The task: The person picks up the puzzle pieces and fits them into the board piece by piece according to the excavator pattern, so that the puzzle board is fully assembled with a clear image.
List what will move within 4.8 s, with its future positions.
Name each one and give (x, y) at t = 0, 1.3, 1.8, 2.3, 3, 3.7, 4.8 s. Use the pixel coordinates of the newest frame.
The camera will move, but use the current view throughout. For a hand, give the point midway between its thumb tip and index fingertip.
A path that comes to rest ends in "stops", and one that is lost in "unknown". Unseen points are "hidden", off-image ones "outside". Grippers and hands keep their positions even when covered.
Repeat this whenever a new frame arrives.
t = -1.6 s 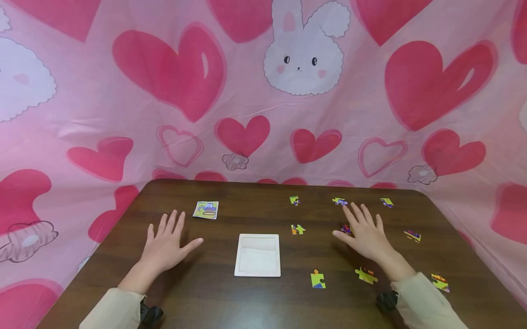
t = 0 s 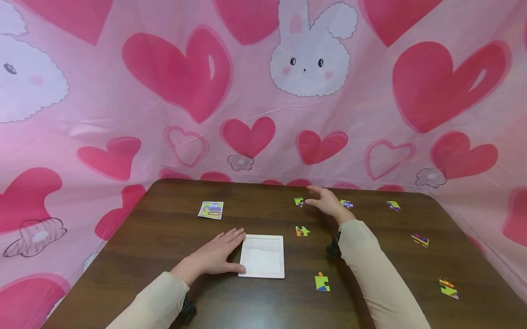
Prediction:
green corner puzzle piece with black spot: (299, 202) (296, 199) (283, 199) (261, 224) (249, 245) stops
right hand: (308, 195) (299, 200) (286, 201) (264, 228) (254, 248) (257, 249) (250, 250)

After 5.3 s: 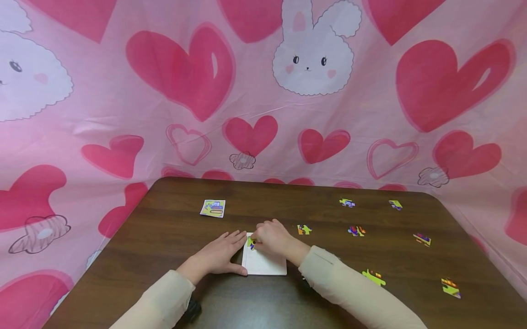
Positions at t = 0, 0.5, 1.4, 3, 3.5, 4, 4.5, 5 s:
green and blue excavator cab puzzle piece: (347, 203) (347, 203) (345, 201) (346, 198) (332, 188) (309, 196) (283, 216) (264, 239)
right hand: (252, 247) (276, 202) (347, 198) (351, 202) (336, 192) (313, 200) (287, 220) (267, 242)

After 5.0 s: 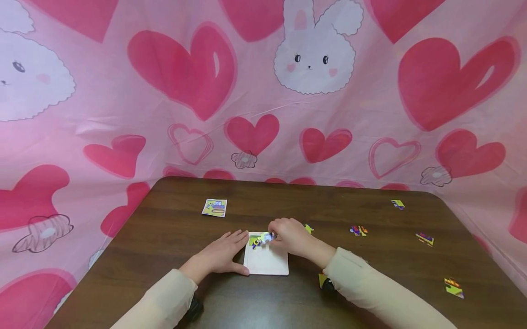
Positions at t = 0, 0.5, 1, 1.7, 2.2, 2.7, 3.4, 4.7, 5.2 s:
right hand: (269, 242) (265, 245) (264, 248) (264, 248) (276, 226) (320, 189) (384, 186) (404, 213) (400, 216)

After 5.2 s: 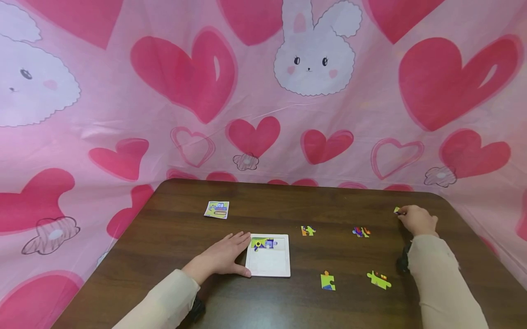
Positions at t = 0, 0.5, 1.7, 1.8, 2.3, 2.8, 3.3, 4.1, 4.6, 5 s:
green corner puzzle piece with purple edge: (399, 211) (397, 214) (376, 202) (369, 198) (329, 196) (300, 220) (283, 240) (281, 244) stops
right hand: (403, 217) (403, 217) (383, 201) (375, 196) (335, 196) (304, 220) (286, 240) (279, 243) (279, 243) (276, 247)

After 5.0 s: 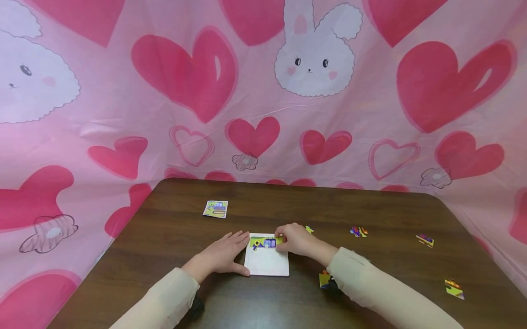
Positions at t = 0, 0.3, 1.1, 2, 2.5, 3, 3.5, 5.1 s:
green and orange puzzle piece: (310, 229) (310, 229) (310, 229) (306, 230) (305, 227) (286, 224) (263, 241) (255, 253)
right hand: (275, 247) (274, 248) (293, 225) (308, 234) (308, 231) (288, 228) (265, 246) (254, 258)

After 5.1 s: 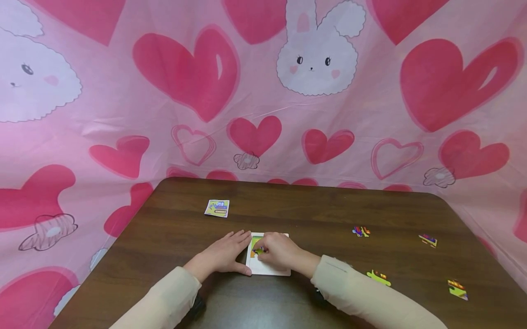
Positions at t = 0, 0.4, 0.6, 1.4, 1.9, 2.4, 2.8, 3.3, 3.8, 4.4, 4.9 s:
purple, red and yellow puzzle piece: (361, 231) (361, 231) (361, 231) (361, 231) (361, 231) (361, 231) (361, 231) (361, 231) (359, 227) (338, 217) (315, 218)
right hand: (256, 257) (256, 257) (256, 257) (293, 215) (340, 207) (361, 224) (366, 236) (367, 236) (367, 230) (343, 220) (321, 222)

